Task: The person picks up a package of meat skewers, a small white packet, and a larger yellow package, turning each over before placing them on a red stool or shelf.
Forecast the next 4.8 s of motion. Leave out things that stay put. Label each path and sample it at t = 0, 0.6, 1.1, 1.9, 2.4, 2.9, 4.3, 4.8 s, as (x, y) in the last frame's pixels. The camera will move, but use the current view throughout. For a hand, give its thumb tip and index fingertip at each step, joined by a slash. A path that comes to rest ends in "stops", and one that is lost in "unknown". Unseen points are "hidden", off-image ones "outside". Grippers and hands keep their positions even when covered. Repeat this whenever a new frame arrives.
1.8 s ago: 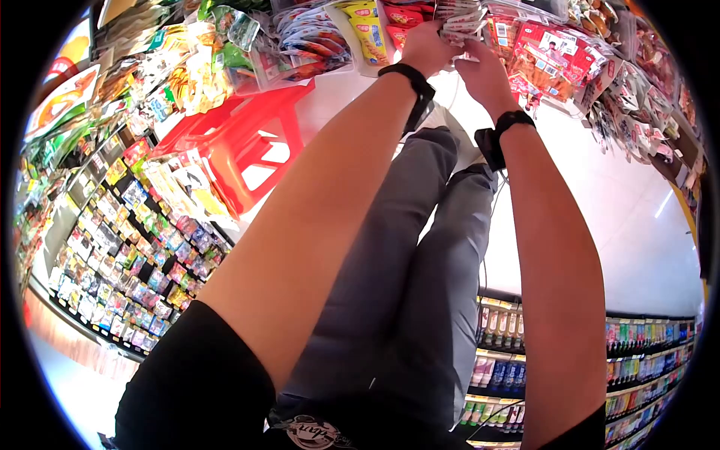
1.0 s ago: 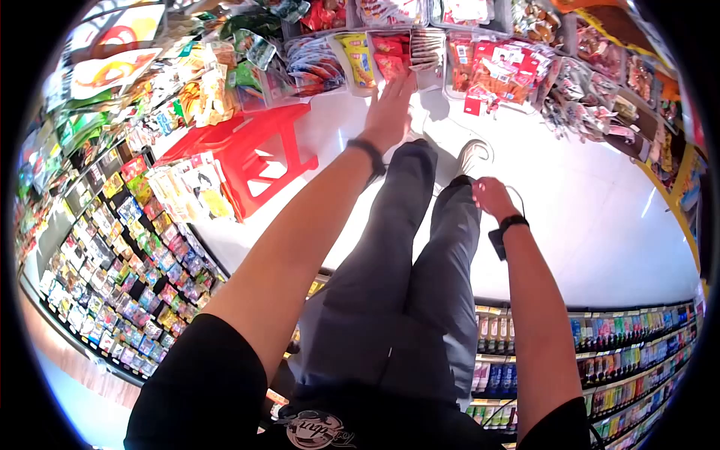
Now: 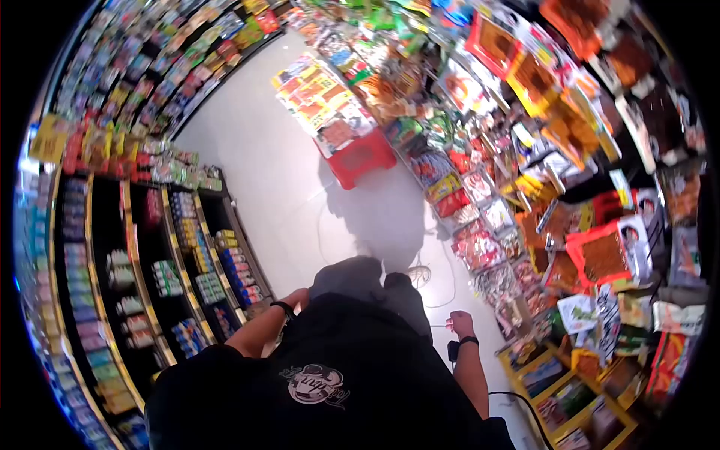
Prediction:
clear snack pouch with yellow label: hidden hidden hidden hidden hidden hidden (344, 96) (251, 49)
left hand: (309, 304)/(310, 300) (287, 325)/(287, 325) (262, 310)/(266, 311) (236, 273)/(241, 273) (224, 252)/(229, 257) (212, 195)/(214, 197) (293, 91)/(303, 81) (242, 61)/(253, 50)
right hand: (451, 313)/(448, 315) (392, 282)/(396, 282) (337, 271)/(343, 269) (313, 185)/(316, 190) (313, 174)/(317, 180) (286, 133)/(289, 138) (340, 101)/(345, 101) (248, 53)/(250, 51)

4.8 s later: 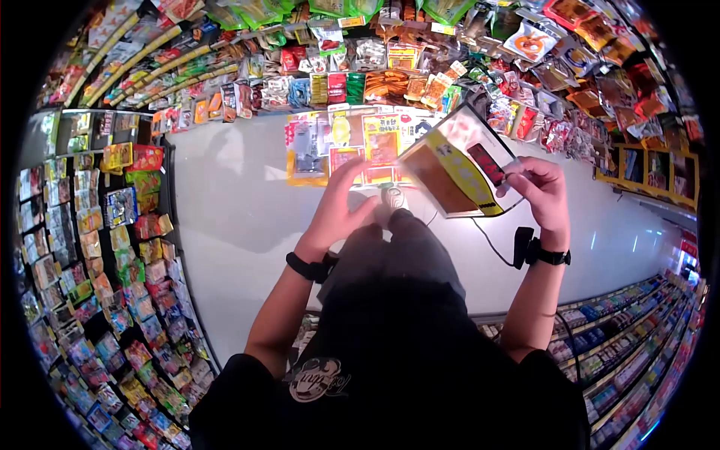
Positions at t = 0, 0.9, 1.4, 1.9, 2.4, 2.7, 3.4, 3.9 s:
clear snack pouch with yellow label: (461, 164) (479, 277) (549, 291) (591, 323) (591, 326) (588, 318) (582, 301) (607, 312)
left hand: (375, 198)/(369, 165) (436, 295)/(446, 277) (472, 329)/(469, 319) (540, 349)/(532, 335) (533, 352)/(523, 340) (525, 351)/(515, 338) (526, 309)/(529, 304) (559, 327)/(548, 324)
right hand: (510, 177)/(506, 171) (471, 323)/(463, 318) (527, 332)/(523, 323) (567, 347)/(563, 343) (568, 356)/(560, 359) (564, 351)/(560, 346) (580, 336)/(570, 321) (583, 351)/(575, 342)

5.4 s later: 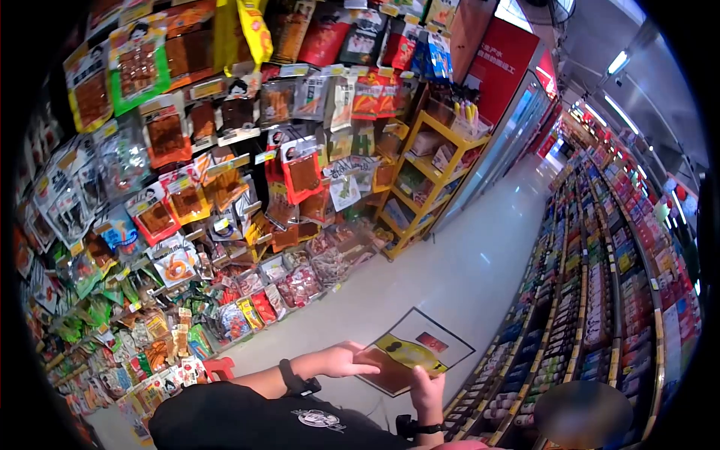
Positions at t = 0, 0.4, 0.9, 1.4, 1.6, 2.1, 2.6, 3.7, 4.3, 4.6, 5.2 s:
clear snack pouch with yellow label: (409, 353) (446, 318) (397, 211) (359, 85) (393, 84) hidden hidden (449, 216) (464, 196) (464, 213) (471, 341)
left hand: (375, 373)/(379, 364) (425, 329)/(419, 323) (401, 234)/(394, 231) (360, 118)/(353, 104) (422, 89)/(397, 60) (530, 115)/(505, 81) (505, 150)/(484, 143) (464, 235)/(454, 241) (492, 215)/(480, 219) (487, 238)/(478, 249) (486, 361)/(475, 363)
right hand: (415, 369)/(417, 355) (479, 313)/(473, 310) (543, 222)/(536, 217) (591, 152)/(580, 134) (575, 136)/(564, 118) (539, 135)/(531, 127) (534, 126)/(530, 119) (555, 138)/(553, 131) (474, 213)/(469, 210) (473, 225)/(468, 225) (487, 323)/(472, 319)

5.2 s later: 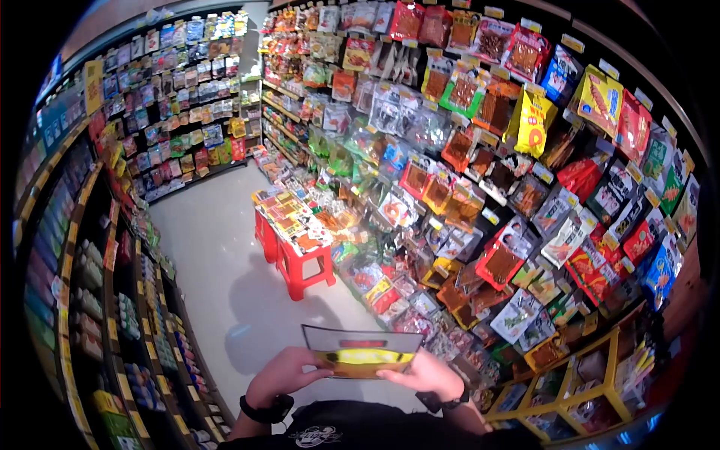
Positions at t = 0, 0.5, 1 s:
clear snack pouch with yellow label: (361, 353) (299, 333) (276, 259)
left hand: (330, 376)/(331, 366) (279, 351)/(280, 338) (257, 271)/(257, 268)
right hand: (381, 375)/(388, 365) (324, 349)/(333, 348) (310, 279)/(311, 282)

